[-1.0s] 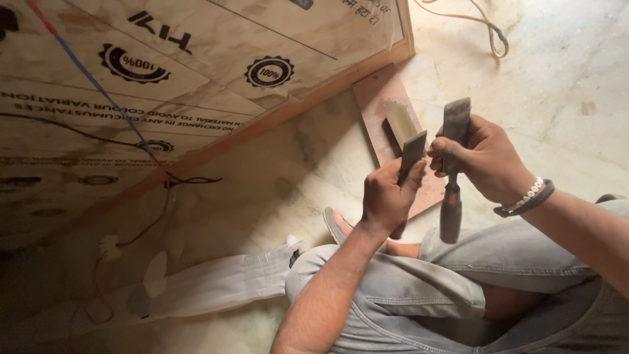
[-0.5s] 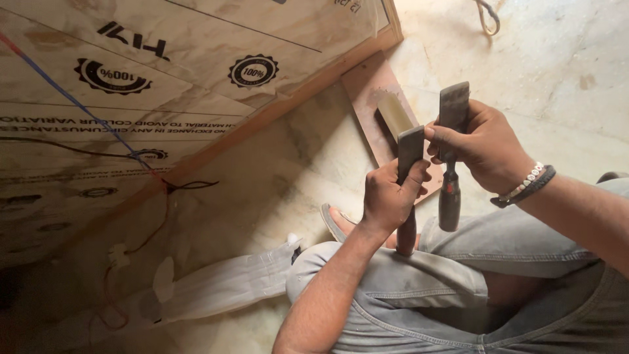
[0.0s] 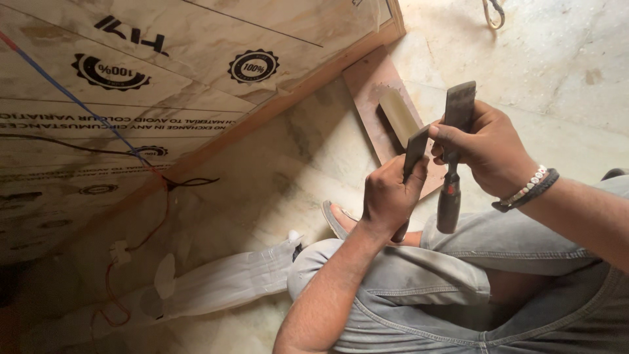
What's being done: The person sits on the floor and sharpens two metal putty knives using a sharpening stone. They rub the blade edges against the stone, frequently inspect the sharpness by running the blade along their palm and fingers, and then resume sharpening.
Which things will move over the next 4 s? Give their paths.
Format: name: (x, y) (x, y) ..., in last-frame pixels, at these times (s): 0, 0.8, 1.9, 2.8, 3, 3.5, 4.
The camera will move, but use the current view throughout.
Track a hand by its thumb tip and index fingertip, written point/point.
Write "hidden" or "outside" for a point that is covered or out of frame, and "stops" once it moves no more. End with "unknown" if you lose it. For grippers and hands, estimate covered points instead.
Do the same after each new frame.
chisel with reddish-brown wooden handle: (408, 183) (406, 187) (381, 167) stops
chisel with black handle: (453, 159) (459, 154) (489, 146) (509, 131) (506, 118) (503, 112) (530, 130)
left hand: (426, 160)/(418, 167) (419, 156)/(423, 163) (376, 142)/(377, 144) (405, 161)/(394, 131) (419, 177)/(420, 134) (439, 180)/(417, 138) (413, 132)/(392, 101)
right hand: (437, 130)/(441, 123) (443, 115)/(448, 115) (437, 134)/(431, 119) (431, 143)/(422, 126) (429, 141)/(420, 132) (426, 136)/(414, 129) (455, 129)/(451, 113)

